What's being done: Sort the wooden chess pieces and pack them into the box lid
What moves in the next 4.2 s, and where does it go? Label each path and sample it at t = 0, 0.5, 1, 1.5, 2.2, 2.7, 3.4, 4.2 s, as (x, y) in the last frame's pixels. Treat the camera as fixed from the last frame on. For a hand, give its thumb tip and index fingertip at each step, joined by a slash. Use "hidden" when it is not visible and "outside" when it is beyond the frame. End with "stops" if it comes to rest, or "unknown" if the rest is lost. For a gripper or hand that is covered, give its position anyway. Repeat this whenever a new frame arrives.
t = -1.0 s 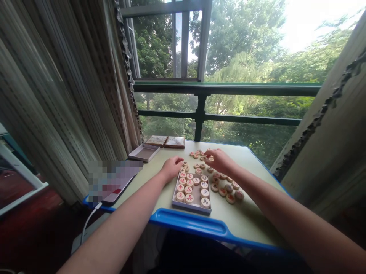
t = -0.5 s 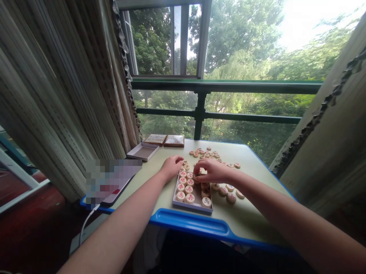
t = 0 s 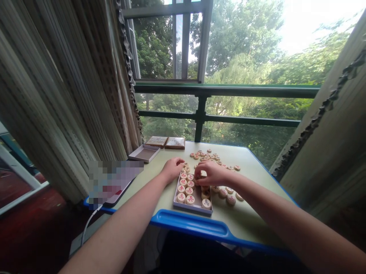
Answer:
right hand: (198, 182)/(197, 179) (201, 175)/(197, 174) (199, 177)/(196, 175) (198, 183)/(190, 173) (210, 160)/(205, 162) (219, 157)/(216, 157) (217, 167)/(220, 170) (228, 174)/(230, 174)

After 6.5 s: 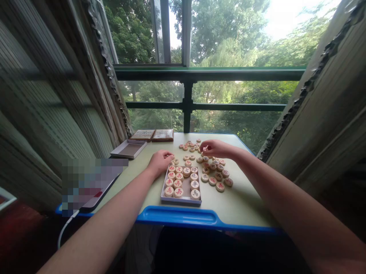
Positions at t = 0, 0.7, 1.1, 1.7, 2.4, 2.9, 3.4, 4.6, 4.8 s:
round wooden chess piece: (202, 150) (185, 171) (185, 174) (185, 175) (184, 177) (186, 181) (186, 182) (186, 177) (186, 178)
right hand: (205, 154)/(201, 153) (189, 176)/(184, 171) (188, 179)/(185, 175) (189, 179)/(183, 176) (190, 180)/(182, 177) (186, 184)/(186, 177) (186, 184)/(189, 182) (188, 182)/(186, 178) (187, 183)/(186, 179)

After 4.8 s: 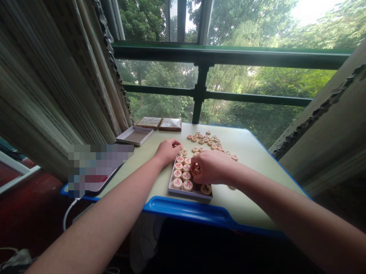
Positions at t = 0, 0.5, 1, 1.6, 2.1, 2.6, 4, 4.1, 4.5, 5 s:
round wooden chess piece: (196, 170) (195, 171) (195, 172) (195, 172) (195, 172) (195, 172) (195, 172) (195, 172) (195, 173) (202, 180)
right hand: (197, 177)/(196, 172) (198, 174)/(195, 171) (196, 162)/(196, 155) (198, 164)/(197, 160) (196, 166)/(198, 161) (197, 165)/(198, 161) (196, 173)/(199, 171) (196, 173)/(200, 169) (198, 172)/(200, 169) (207, 146)/(210, 148)

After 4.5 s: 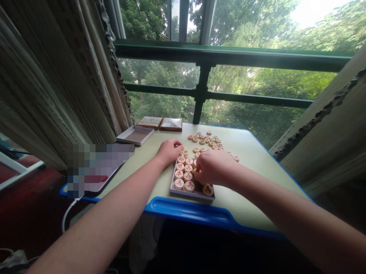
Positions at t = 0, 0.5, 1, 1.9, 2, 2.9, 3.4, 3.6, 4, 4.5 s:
round wooden chess piece: (196, 174) (203, 181) (203, 181) (205, 179) stops
left hand: (183, 146)/(182, 147) (182, 148)/(182, 147) (182, 148)/(183, 148) (181, 148)/(184, 148) (181, 148)/(184, 148) (183, 148)/(185, 144) (183, 148)/(184, 146) (177, 147)/(183, 143) (188, 150)/(189, 148) (180, 145)/(182, 139)
right hand: (200, 172)/(202, 170) (208, 146)/(212, 148) (211, 155)/(207, 152) (211, 181)/(204, 181) (211, 181)/(204, 181) (222, 149)/(217, 150) (218, 152)/(217, 153) (216, 152)/(213, 151) (214, 152)/(209, 150) (212, 155)/(206, 154)

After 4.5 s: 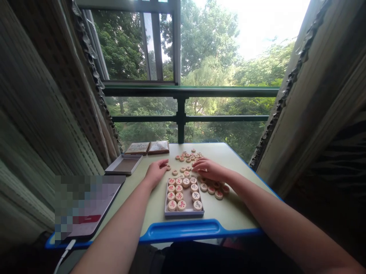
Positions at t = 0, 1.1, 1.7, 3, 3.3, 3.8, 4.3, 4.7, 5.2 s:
left hand: (168, 167)/(170, 160) (170, 169)/(171, 166) (172, 168)/(170, 164) (166, 169)/(171, 166) stops
right hand: (196, 172)/(191, 172) (200, 196)/(191, 196) (200, 163)/(197, 162) (206, 156)/(204, 152) (202, 157)/(201, 157) (206, 159)/(203, 158) (198, 162)/(195, 157) (191, 183)/(183, 175) (189, 190)/(184, 185)

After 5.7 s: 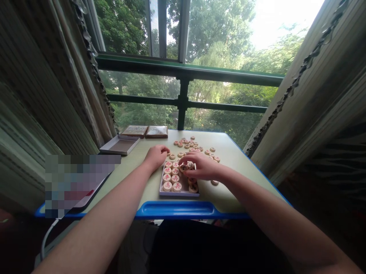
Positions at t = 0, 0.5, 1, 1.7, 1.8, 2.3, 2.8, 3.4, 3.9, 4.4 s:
left hand: (165, 153)/(169, 152) (165, 152)/(169, 152) (166, 152)/(169, 153) (175, 151)/(176, 151) (174, 149)/(175, 150) stops
right hand: (186, 172)/(179, 167) (186, 172)/(180, 169) (185, 174)/(179, 171) (189, 161)/(186, 157) (188, 164)/(184, 160) (186, 171)/(180, 167) (184, 174)/(179, 171) (183, 173)/(180, 171) (184, 172)/(181, 175) (180, 173)/(182, 172)

